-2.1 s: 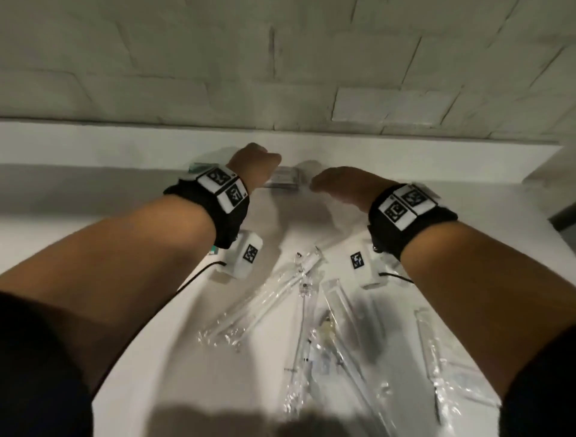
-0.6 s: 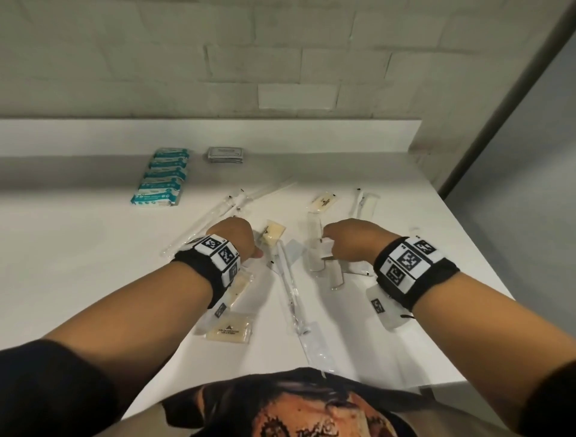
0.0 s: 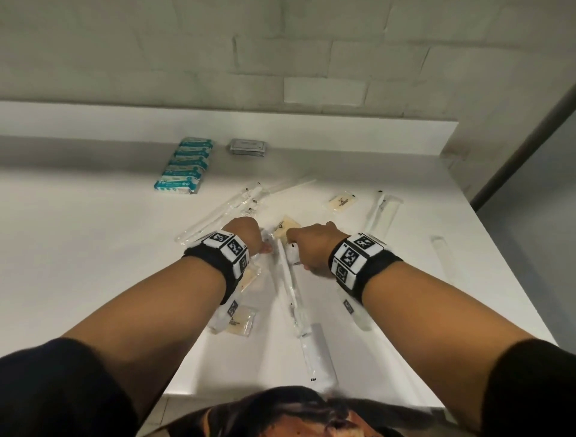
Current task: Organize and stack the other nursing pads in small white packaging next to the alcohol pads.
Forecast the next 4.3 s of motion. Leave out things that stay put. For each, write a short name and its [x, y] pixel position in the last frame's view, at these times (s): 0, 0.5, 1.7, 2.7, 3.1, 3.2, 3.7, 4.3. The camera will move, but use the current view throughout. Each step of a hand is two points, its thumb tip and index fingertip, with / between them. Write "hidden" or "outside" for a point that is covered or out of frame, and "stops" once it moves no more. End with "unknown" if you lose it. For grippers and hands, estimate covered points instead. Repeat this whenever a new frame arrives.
small white nursing pad packets: [292, 252] [318, 286] [340, 321] [305, 207] [277, 200] [274, 199] [262, 188] [267, 186]
left hand: [273, 245]/[251, 240] [307, 293]/[310, 280] [325, 330]/[339, 303] [309, 192]/[322, 209] [279, 191]/[291, 194] [278, 192]/[291, 194] [272, 200]/[283, 187] [274, 192]/[278, 178]
right hand: [312, 249]/[294, 240] [384, 258]/[400, 259] [370, 272]/[365, 261] [307, 225]/[313, 229] [315, 221]/[303, 190] [306, 222]/[296, 197] [296, 208]/[285, 210] [290, 191]/[289, 188]

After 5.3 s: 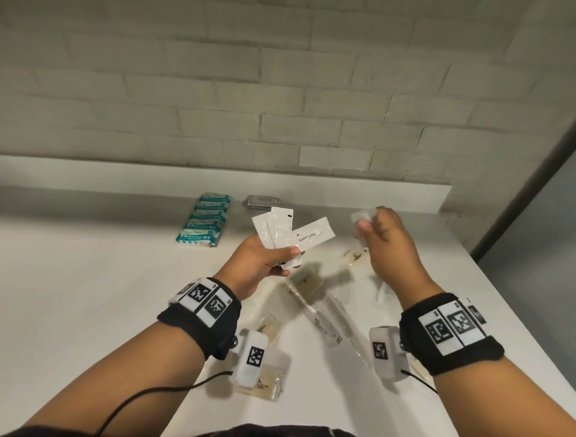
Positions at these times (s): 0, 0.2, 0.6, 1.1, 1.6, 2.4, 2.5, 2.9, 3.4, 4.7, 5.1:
small white nursing pad packets: [286, 234] [299, 228] [304, 244] [305, 240] [334, 241] [340, 245] [324, 244] [325, 255] [351, 247] [341, 244] [301, 230]
left hand: [297, 247]/[296, 233] [303, 240]/[302, 227] [311, 252]/[316, 240] [310, 243]/[315, 232] [308, 247]/[308, 242] [294, 237]/[294, 222] [302, 238]/[303, 225] [267, 213]/[289, 243] [289, 253]/[289, 252] [330, 221]/[335, 222] [320, 224]/[322, 225]
right hand: [360, 222]/[356, 227] [338, 227]/[333, 225] [339, 222]/[348, 206] [320, 244]/[310, 236] [325, 241]/[329, 228] [332, 239]/[328, 234] [323, 233]/[322, 228] [319, 255]/[320, 249] [344, 240]/[346, 241] [341, 236]/[347, 227] [310, 262]/[348, 196]

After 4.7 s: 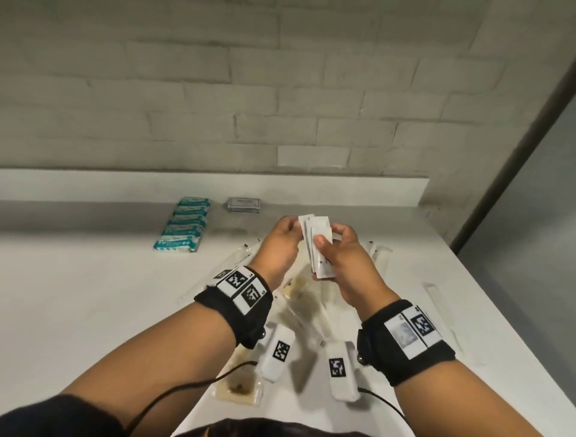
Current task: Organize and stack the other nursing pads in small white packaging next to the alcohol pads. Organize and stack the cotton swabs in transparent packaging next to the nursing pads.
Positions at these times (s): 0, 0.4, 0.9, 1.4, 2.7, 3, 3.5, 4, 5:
small white nursing pad packets: [318, 243] [276, 232] [290, 256] [287, 260] [248, 230] [247, 221] [247, 218] [247, 218] [242, 220]
clear packet of cotton swabs: [293, 287] [293, 287] hidden hidden hidden hidden hidden hidden [303, 281]
left hand: [306, 220]/[311, 222] [294, 225]/[296, 226] [306, 247]/[316, 246] [302, 246]/[311, 244] [246, 238]/[252, 215] [243, 225]/[246, 218] [235, 221]/[239, 219] [235, 226]/[236, 222] [300, 290]/[296, 275]
right hand: [316, 236]/[323, 226] [284, 263]/[320, 196] [282, 284]/[276, 200] [275, 282]/[268, 209] [247, 232]/[251, 232] [245, 222]/[254, 227] [253, 229]/[256, 221] [254, 227]/[256, 214] [347, 283]/[341, 277]

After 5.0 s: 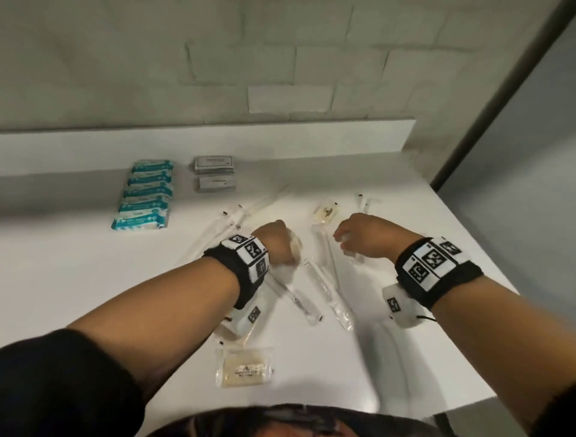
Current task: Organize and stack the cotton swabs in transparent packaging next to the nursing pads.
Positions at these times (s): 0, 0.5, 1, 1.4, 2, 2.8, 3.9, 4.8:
clear packet of cotton swabs: [245, 369] [245, 369] [245, 369] [248, 354] [252, 345] [232, 262] [195, 282] [164, 292]
clear packet of cotton swabs: hidden [400, 308] [400, 308] [400, 308] [394, 297] [262, 268] [218, 316] [230, 384]
clear packet of cotton swabs: [325, 212] [317, 219] [320, 224] [402, 240] hidden hidden hidden [155, 325]
clear packet of cotton swabs: [293, 245] [255, 302] [256, 305] hidden hidden hidden hidden hidden
left hand: [294, 257]/[286, 241] [252, 318]/[236, 310] [258, 326]/[243, 295] [250, 377]/[259, 343] [263, 387]/[252, 347] [264, 277]/[271, 264] [212, 311]/[212, 277] [171, 313]/[179, 290]
right hand: [342, 244]/[334, 237] [328, 222]/[309, 209] [331, 226]/[321, 215] [402, 262]/[387, 239] [419, 321]/[400, 296] [263, 277]/[283, 267] [226, 304]/[226, 299] [210, 310]/[214, 309]

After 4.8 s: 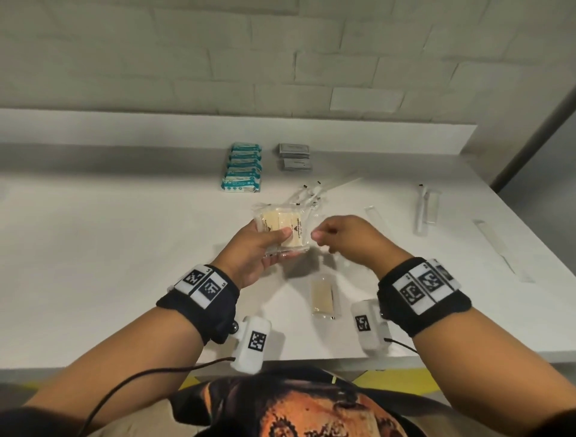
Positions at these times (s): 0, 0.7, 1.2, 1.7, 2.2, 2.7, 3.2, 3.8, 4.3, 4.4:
clear packet of cotton swabs: [275, 225] [279, 216] [277, 218] [280, 228] [282, 234] [281, 221] [276, 224] [270, 238] [271, 239] [266, 222]
clear packet of cotton swabs: [290, 229] [304, 227] [327, 241] [323, 295] [323, 296] [323, 296] [323, 296] hidden hidden hidden
clear packet of cotton swabs: hidden hidden hidden hidden [300, 211] [301, 218] [323, 226] [319, 293] stops
clear packet of cotton swabs: hidden hidden hidden hidden hidden hidden hidden [284, 242] [297, 221] [295, 226]
left hand: [291, 231]/[289, 222] [298, 232]/[294, 216] [291, 225]/[289, 223] [288, 230]/[294, 231] [288, 207]/[300, 219] [296, 222]/[296, 215] [290, 228]/[293, 220] [281, 232]/[288, 228] [277, 211]/[292, 224] [284, 221]/[287, 219]
right hand: [314, 237]/[314, 240] [321, 219]/[315, 206] [338, 223]/[338, 228] [329, 270]/[328, 273] [304, 227]/[309, 223] [309, 218]/[308, 200] [330, 209]/[338, 217] [321, 252]/[325, 247] [305, 222]/[303, 218] [309, 234]/[296, 229]

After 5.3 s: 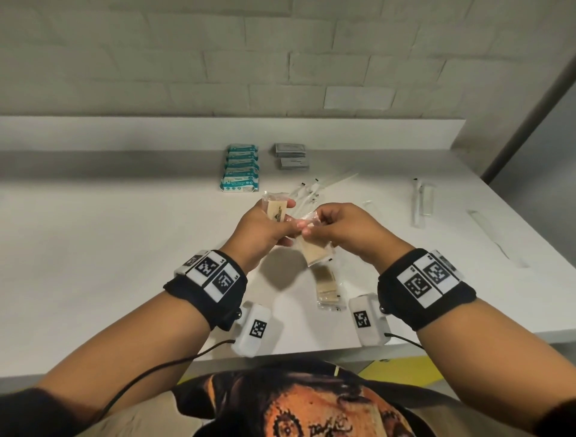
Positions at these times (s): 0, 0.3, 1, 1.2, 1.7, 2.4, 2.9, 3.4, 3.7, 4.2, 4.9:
clear packet of cotton swabs: [276, 210] [283, 216] [280, 231] [293, 235] [338, 247] [332, 280] [317, 260] [323, 256] [324, 256] [322, 258] [298, 188]
clear packet of cotton swabs: [314, 247] [317, 256] [326, 282] [326, 282] [326, 282] hidden hidden hidden hidden hidden hidden
left hand: [304, 224]/[293, 204] [308, 232]/[300, 211] [273, 239]/[285, 226] [289, 245]/[293, 229] [296, 253]/[299, 254] [322, 281]/[321, 283] [324, 272]/[309, 235] [331, 270]/[314, 230] [325, 267]/[315, 227] [319, 268]/[317, 239] [301, 196]/[291, 180]
right hand: [303, 234]/[308, 230] [314, 237]/[316, 234] [324, 245]/[328, 248] [306, 217]/[309, 221] [342, 223]/[343, 228] [327, 280]/[335, 282] [316, 272]/[318, 251] [326, 275]/[325, 244] [325, 269]/[326, 246] [330, 273]/[327, 259] [306, 202]/[309, 201]

